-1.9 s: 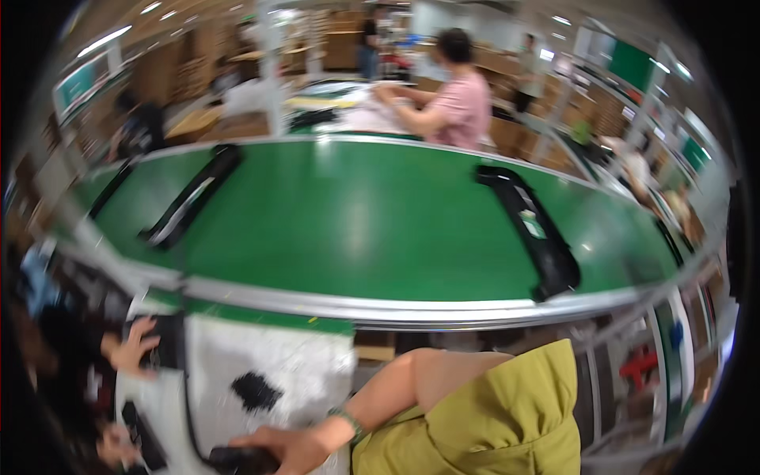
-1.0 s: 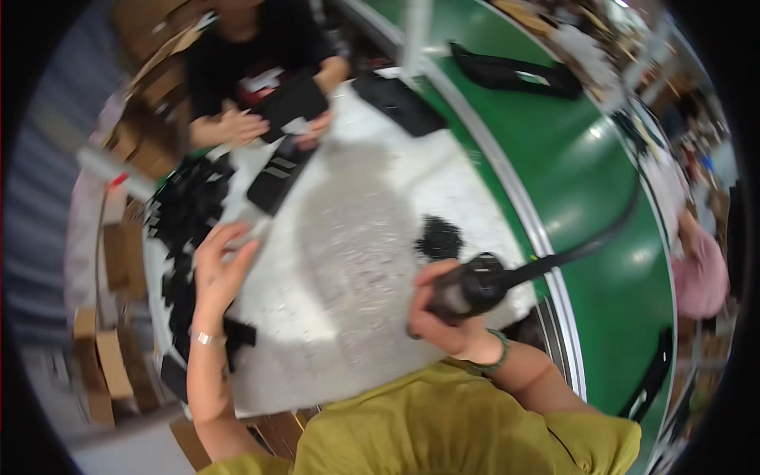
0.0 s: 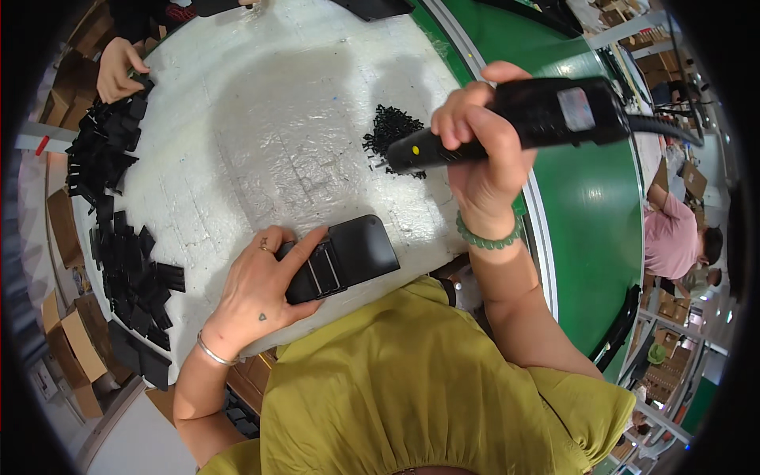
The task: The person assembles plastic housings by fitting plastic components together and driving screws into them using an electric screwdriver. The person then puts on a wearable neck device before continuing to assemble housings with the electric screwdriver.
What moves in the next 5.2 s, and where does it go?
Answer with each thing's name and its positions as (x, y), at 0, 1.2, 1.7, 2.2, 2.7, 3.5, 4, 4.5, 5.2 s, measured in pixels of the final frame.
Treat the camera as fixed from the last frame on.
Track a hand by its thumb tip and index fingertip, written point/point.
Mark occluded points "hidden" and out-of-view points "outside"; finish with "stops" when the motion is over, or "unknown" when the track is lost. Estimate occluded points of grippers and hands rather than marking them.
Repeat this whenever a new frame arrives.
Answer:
black electric screwdriver: (517, 121) (465, 285) (501, 199) (523, 229) (480, 230) (484, 246) (397, 317) (309, 354) (512, 177)
black plastic housing: (332, 261) (328, 260) (328, 260) (328, 260) (328, 260) (333, 263) (339, 261) (338, 266) (328, 237)
small black plastic cover plate: hidden (169, 281) (173, 276) (203, 214) (286, 263) (315, 275) (321, 273) (325, 276) (317, 247)
left hand: (314, 302)/(313, 226) (354, 243)/(346, 205) (192, 284)/(178, 251) (223, 202)/(199, 166) (280, 257)/(283, 226) (316, 249)/(319, 210) (336, 267)/(325, 235) (337, 264)/(329, 233) (333, 246)/(323, 217)
right hand: (476, 111)/(487, 67) (485, 328)/(526, 265) (525, 215)/(553, 131) (543, 247)/(566, 171) (532, 261)/(542, 175) (532, 285)/(558, 213) (400, 358)/(414, 297) (292, 361)/(306, 319) (529, 165)/(548, 68)

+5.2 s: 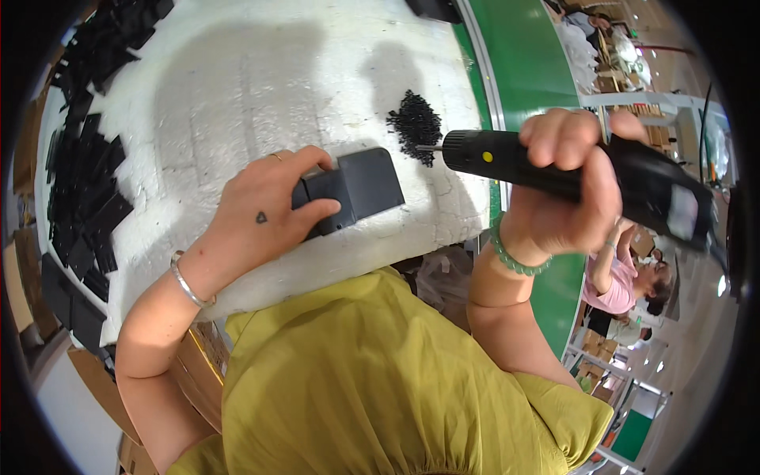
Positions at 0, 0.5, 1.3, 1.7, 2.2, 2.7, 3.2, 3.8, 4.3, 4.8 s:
black electric screwdriver: (576, 172) (541, 142) (590, 187) (598, 201) (587, 229) (499, 279) (477, 293) (573, 281) (370, 160) (435, 145)
black plastic housing: (332, 196) (347, 187) (344, 201) (344, 201) (344, 201) (336, 193) (335, 193) (338, 154) (309, 187) (322, 176)
small black plastic cover plate: (329, 199) (337, 190) hidden hidden hidden (332, 193) (336, 192) (321, 158) (322, 180) (324, 209)
left hand: (332, 209)/(330, 174) (348, 193)/(357, 151) (424, 151)/(412, 135) (422, 157)/(412, 140) (401, 174)/(410, 151) (331, 208)/(325, 158) (338, 204)/(329, 163) (322, 175)/(311, 128) (226, 196)/(243, 155) (267, 283)/(255, 233)
right hand: (595, 167)/(619, 114) (520, 125)/(538, 102) (613, 195)/(640, 159) (620, 219)/(653, 178) (593, 265)/(636, 218) (468, 312)/(526, 260) (414, 322)/(472, 276) (488, 288)/(540, 204) (334, 236)/(332, 155) (371, 226)/(366, 152)

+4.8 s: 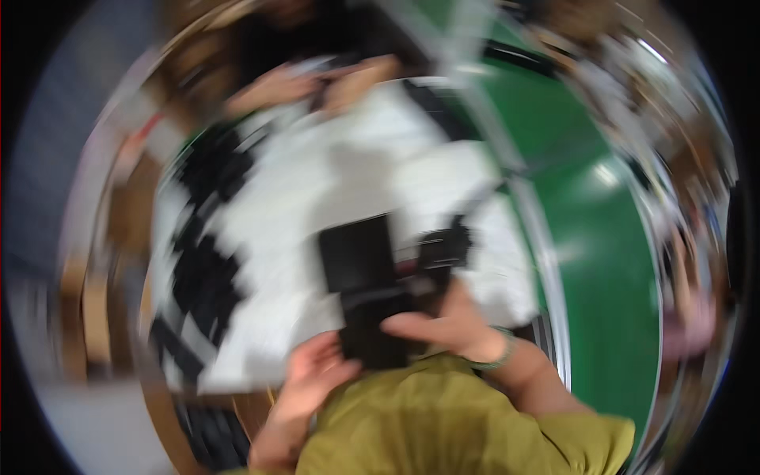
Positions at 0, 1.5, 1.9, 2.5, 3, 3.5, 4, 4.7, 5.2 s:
black electric screwdriver: (437, 261) (519, 291) (557, 261) (538, 242) (540, 299) (516, 302) stops
black plastic housing: hidden (321, 148) (322, 166) (389, 320) (389, 320) (389, 320) (389, 320) (396, 324) (395, 323)
small black plastic cover plate: hidden hidden hidden hidden hidden hidden (295, 307) (384, 326) (385, 325)
left hand: (340, 358)/(334, 328) (328, 176)/(302, 139) (320, 202)/(302, 158) (399, 314)/(398, 277) (433, 300)/(434, 294) (311, 304)/(301, 259) (293, 304)/(283, 283) (382, 326)/(379, 306) (380, 326)/(379, 301)
right hand: (397, 318)/(398, 273) (497, 300)/(499, 256) (546, 253)/(554, 216) (527, 232)/(535, 192) (562, 334)/(596, 268) (532, 315)/(557, 259) (552, 310)/(565, 254) (551, 306)/(561, 261) (547, 315)/(557, 262)

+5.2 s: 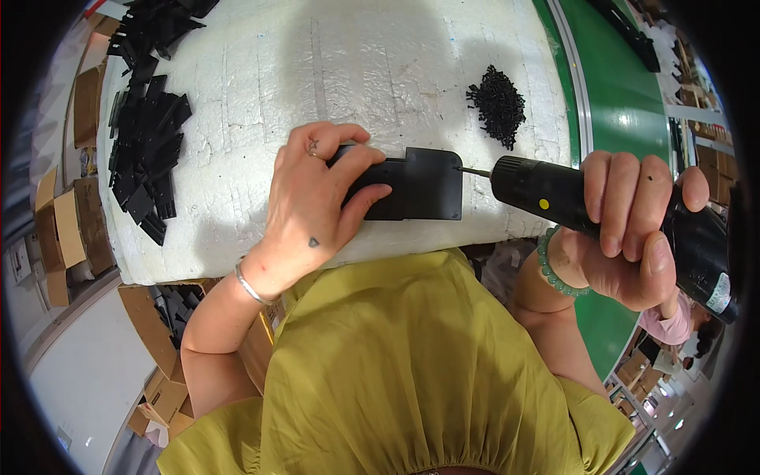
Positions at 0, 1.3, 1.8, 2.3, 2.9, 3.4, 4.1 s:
black electric screwdriver: (617, 214) (493, 271) (490, 264) (607, 115) (643, 167) (652, 175) (649, 229)
black plastic housing: (394, 185) (402, 199) (400, 196) (385, 159) (376, 169) stops
small black plastic cover plate: (382, 188) (394, 200) (392, 198) (365, 166) hidden hidden hidden
left hand: (374, 188)/(378, 150) (396, 192)/(397, 169) (392, 194)/(393, 165) (368, 170)/(367, 121) (450, 133)/(465, 110) (462, 115)/(467, 99) (438, 136)/(446, 130)
right hand: (645, 260)/(688, 193) (420, 290)/(505, 226) (396, 291)/(467, 223) (592, 89)/(610, 63) (674, 177)/(697, 122) (678, 189)/(707, 138) (641, 296)/(708, 259)

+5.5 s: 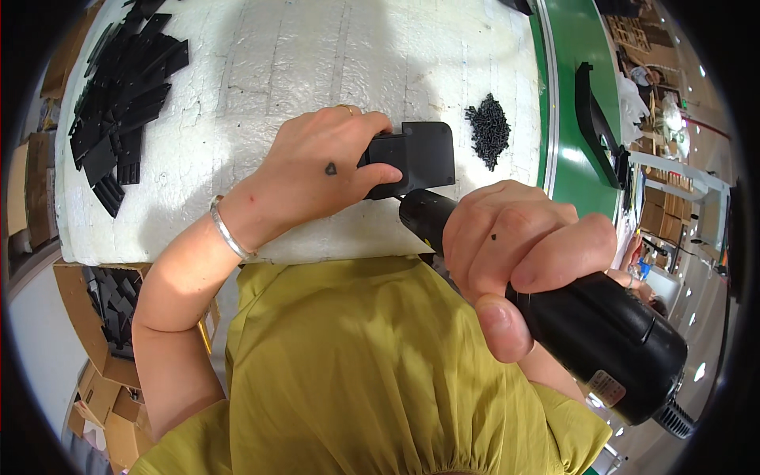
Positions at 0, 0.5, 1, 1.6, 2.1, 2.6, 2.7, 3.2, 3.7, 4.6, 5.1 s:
black electric screwdriver: (546, 291) (589, 247) (553, 176) (488, 148) (531, 161) (547, 219) (554, 219) (602, 167) (607, 181) (630, 227) (612, 229)
black plastic housing: (389, 162) (387, 130) (447, 150) (93, 150) (71, 207) stops
small black plastic cover plate: (387, 164) (377, 136) (439, 179) (99, 170) hidden hidden hidden hidden hidden hidden hidden
black plastic housing: outside outside outside outside outside outside outside (388, 200) (397, 195) stops
left hand: (390, 171)/(381, 132) (385, 146)/(379, 98) (376, 113)/(414, 105) (110, 221)/(107, 207) (185, 35)/(165, 14) outside outside (344, 240)/(386, 169) (431, 156)/(452, 134) (476, 150)/(482, 139) (375, 125)/(391, 47)
right hand: (476, 321)/(544, 281) (609, 298)/(634, 209) (452, 218)/(486, 133) (461, 154)/(451, 69) (468, 161)/(503, 113) (477, 206)/(529, 150) (494, 208)/(540, 157) (590, 144)/(606, 123) (591, 157)/(611, 132) (649, 252)/(683, 220) (634, 250)/(664, 221)

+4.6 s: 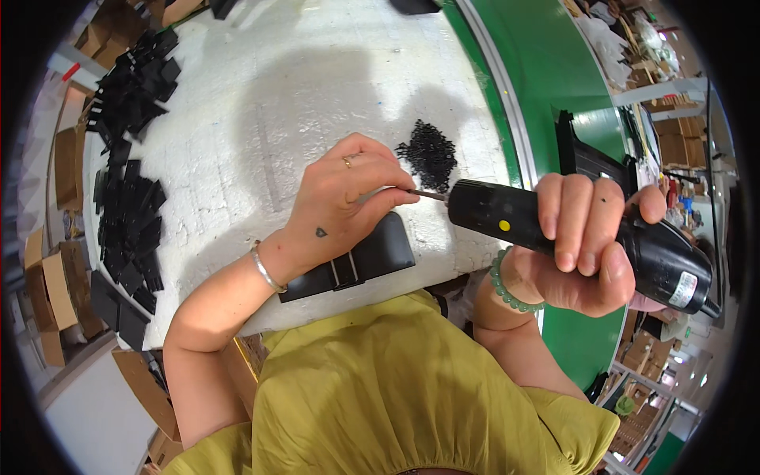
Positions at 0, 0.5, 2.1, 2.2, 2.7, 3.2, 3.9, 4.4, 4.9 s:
black electric screwdriver: (582, 235) (550, 249) (554, 280) (555, 281) (557, 274) (521, 298) (403, 331) (382, 340) (378, 328)
black plastic housing: (347, 261) (347, 261) (347, 261) (347, 261) (359, 257) (358, 254) (363, 254) stops
small black plastic cover plate: hidden hidden (351, 259) (356, 259) (353, 259) (349, 258) (359, 259) (363, 258) (367, 259)
left hand: (410, 197)/(408, 186) (304, 215)/(279, 154) (347, 260)/(354, 242) (352, 257)/(361, 239) (352, 253)/(369, 231) (348, 261)/(336, 223) (362, 259)/(357, 230) stops
right hand: (617, 259)/(666, 191) (585, 268)/(628, 210) (596, 317)/(636, 270) (598, 316)/(637, 270) (601, 307)/(640, 257) (557, 343)/(614, 286) (370, 338)/(411, 294) (338, 336)/(380, 301) (358, 326)/(377, 293)

